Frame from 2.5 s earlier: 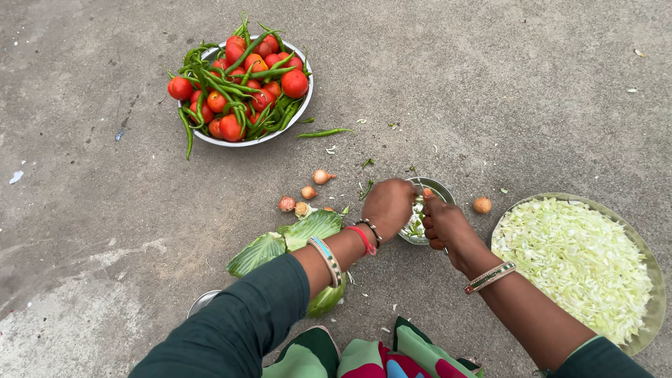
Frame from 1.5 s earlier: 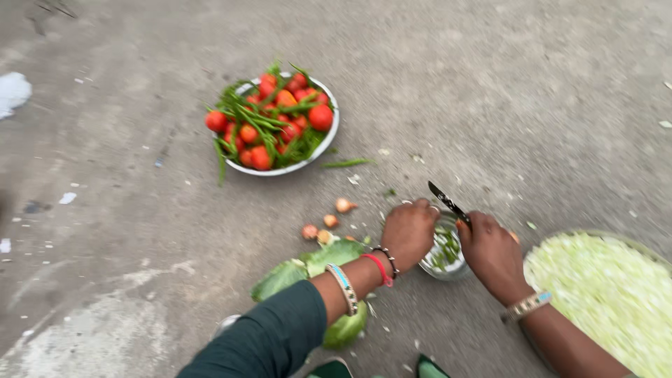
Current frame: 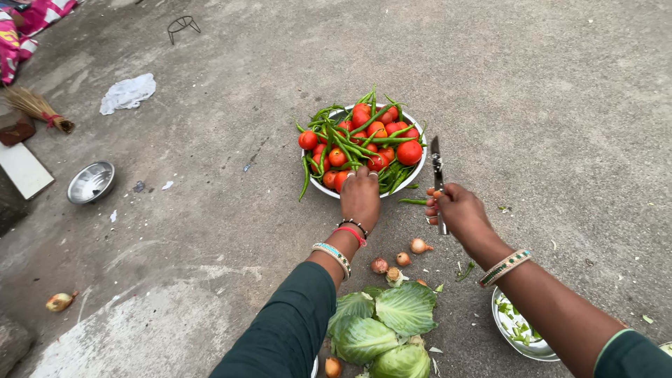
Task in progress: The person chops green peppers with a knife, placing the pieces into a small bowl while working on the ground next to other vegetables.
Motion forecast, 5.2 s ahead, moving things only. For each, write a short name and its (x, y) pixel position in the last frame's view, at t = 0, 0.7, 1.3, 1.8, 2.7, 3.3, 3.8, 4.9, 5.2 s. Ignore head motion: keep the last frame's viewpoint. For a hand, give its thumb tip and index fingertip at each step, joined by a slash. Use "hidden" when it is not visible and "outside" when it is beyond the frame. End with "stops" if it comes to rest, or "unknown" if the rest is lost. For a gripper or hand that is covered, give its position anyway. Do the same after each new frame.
small kitchen knife: (439, 183) (443, 188) (448, 192) (502, 205) (571, 276) (575, 271) (534, 260) (547, 283) (553, 276)
green chili peppers: hidden hidden hidden (401, 147) (555, 273) (533, 268) (516, 263) (535, 281) (539, 282)
left hand: (371, 183)/(373, 181) (389, 180)/(385, 176) (395, 186)/(393, 185) (409, 165)/(401, 160) (546, 276)/(551, 272) (474, 234)/(470, 234) (516, 267)/(525, 266) (527, 286)/(535, 281) (536, 280)/(547, 286)
right hand: (438, 194)/(430, 198) (442, 199)/(434, 201) (446, 203)/(437, 205) (499, 216)/(487, 216) (567, 289)/(563, 290) (572, 277)/(565, 281) (536, 273)/(534, 278) (555, 290)/(545, 300) (555, 286)/(559, 291)

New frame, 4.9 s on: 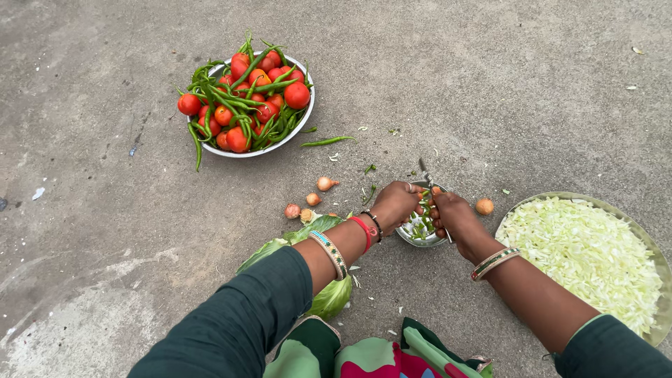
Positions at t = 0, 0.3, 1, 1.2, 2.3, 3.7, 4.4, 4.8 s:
small kitchen knife: (432, 190) (434, 183) (455, 168) (448, 177) (442, 177) (466, 181) (440, 189) (436, 189)
green chili peppers: (423, 192) (425, 191) (437, 186) (439, 182) (444, 173) (440, 188) (426, 184) (424, 199)
right hand: (438, 194)/(432, 205) (436, 190)/(442, 195) (456, 176)/(459, 190) (436, 183)/(450, 193) (431, 182)/(448, 193) (465, 172)/(456, 188) (443, 196)/(437, 206) (436, 196)/(432, 203)

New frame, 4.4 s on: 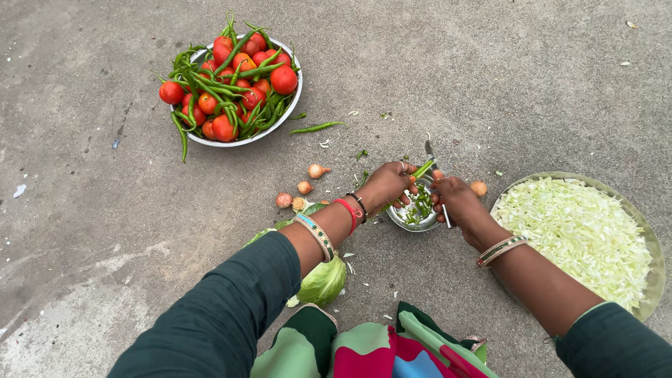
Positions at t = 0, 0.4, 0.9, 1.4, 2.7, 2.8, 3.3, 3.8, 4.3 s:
small kitchen knife: (436, 174) (432, 174) (430, 180) (430, 187) (426, 189) (423, 188) (426, 189) stops
green chili peppers: (422, 170) (420, 185) (421, 186) (420, 187) (419, 191) (417, 191) (419, 193) (419, 192) (418, 186)
left hand: (412, 180)/(419, 174) (420, 193)/(423, 181) (418, 190)/(422, 182) (416, 191)/(417, 187) (406, 193)/(405, 195) (405, 192)/(407, 193) (411, 192)/(409, 193) (411, 188)/(414, 189) (405, 193)/(405, 191)
right hand: (439, 182)/(433, 192) (432, 182)/(429, 189) (432, 180)/(431, 191) (431, 181)/(433, 200) (426, 183)/(430, 198) (424, 184)/(427, 199) (425, 180)/(425, 197) (429, 185)/(430, 201) (428, 186)/(431, 203)

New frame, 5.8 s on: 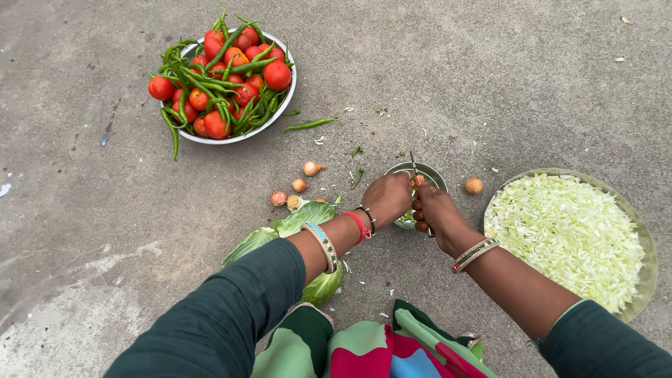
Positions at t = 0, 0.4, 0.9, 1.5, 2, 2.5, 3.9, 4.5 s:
green chili peppers: (413, 189) (414, 187) (415, 184) (417, 181) hidden hidden (415, 187) (409, 175)
left hand: (409, 185)/(406, 186) (407, 191)/(406, 192) (412, 190)/(409, 192) (411, 185)/(409, 187) (410, 195)/(407, 198) (417, 197)/(410, 197) (405, 190)/(406, 190) (405, 175)/(404, 178)
right hand: (420, 183)/(416, 195) (423, 175)/(421, 196) (424, 177)/(419, 197) (426, 180)/(420, 192) (425, 180)/(424, 198) (422, 175)/(419, 198) (423, 178)/(424, 195) (434, 175)/(421, 193)

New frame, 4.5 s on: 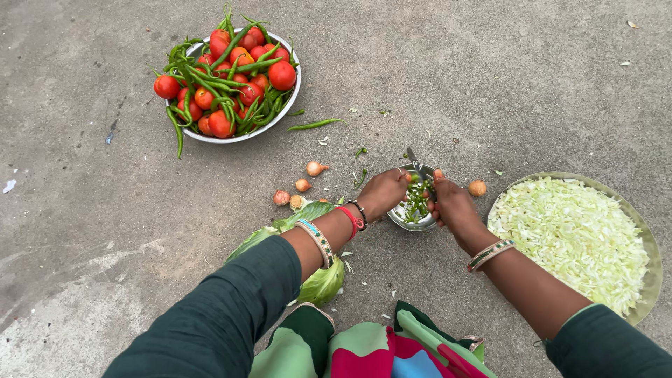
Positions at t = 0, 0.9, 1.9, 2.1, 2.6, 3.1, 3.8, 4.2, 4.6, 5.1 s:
small kitchen knife: (422, 177) (426, 172) (429, 167) (422, 168) (429, 165) (419, 164) (434, 162) (440, 172) (432, 188) (425, 179)
green chili peppers: (413, 177) (417, 184) (424, 178) (429, 173) (429, 169) (433, 164) (434, 167) (422, 184) (413, 179) (419, 183)
left hand: (409, 177)/(408, 181) (412, 180)/(420, 185) (418, 181)/(422, 182) (420, 180)/(425, 182) (414, 175)/(421, 180) (418, 171)/(424, 178) (413, 176)/(419, 179) (419, 194)/(420, 187) (406, 187)/(411, 179) (407, 194)/(408, 189)
right hand: (438, 178)/(424, 196) (426, 187)/(436, 189) (428, 182)/(443, 191) (430, 183)/(438, 192) (426, 181)/(441, 186) (429, 177)/(440, 188) (435, 176)/(435, 189) (436, 174)/(430, 185) (426, 183)/(429, 201) (420, 178)/(422, 196)

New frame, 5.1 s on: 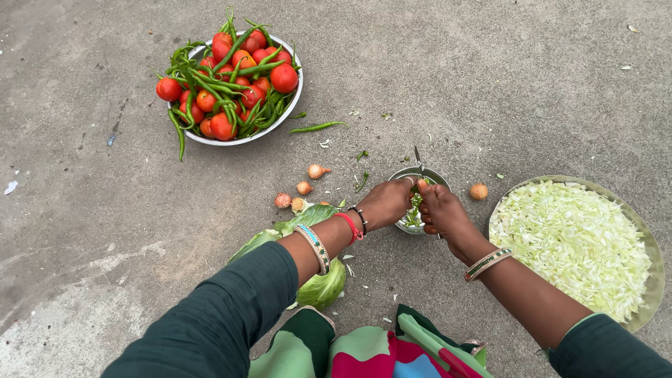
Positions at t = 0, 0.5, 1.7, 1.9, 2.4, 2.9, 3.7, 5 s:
right hand: (420, 182)/(422, 199) (430, 185)/(429, 198) (431, 178)/(434, 201) (435, 175)/(433, 199) (430, 178)/(434, 202) (435, 177)/(437, 201) (427, 178)/(427, 196) (431, 185)/(433, 204)

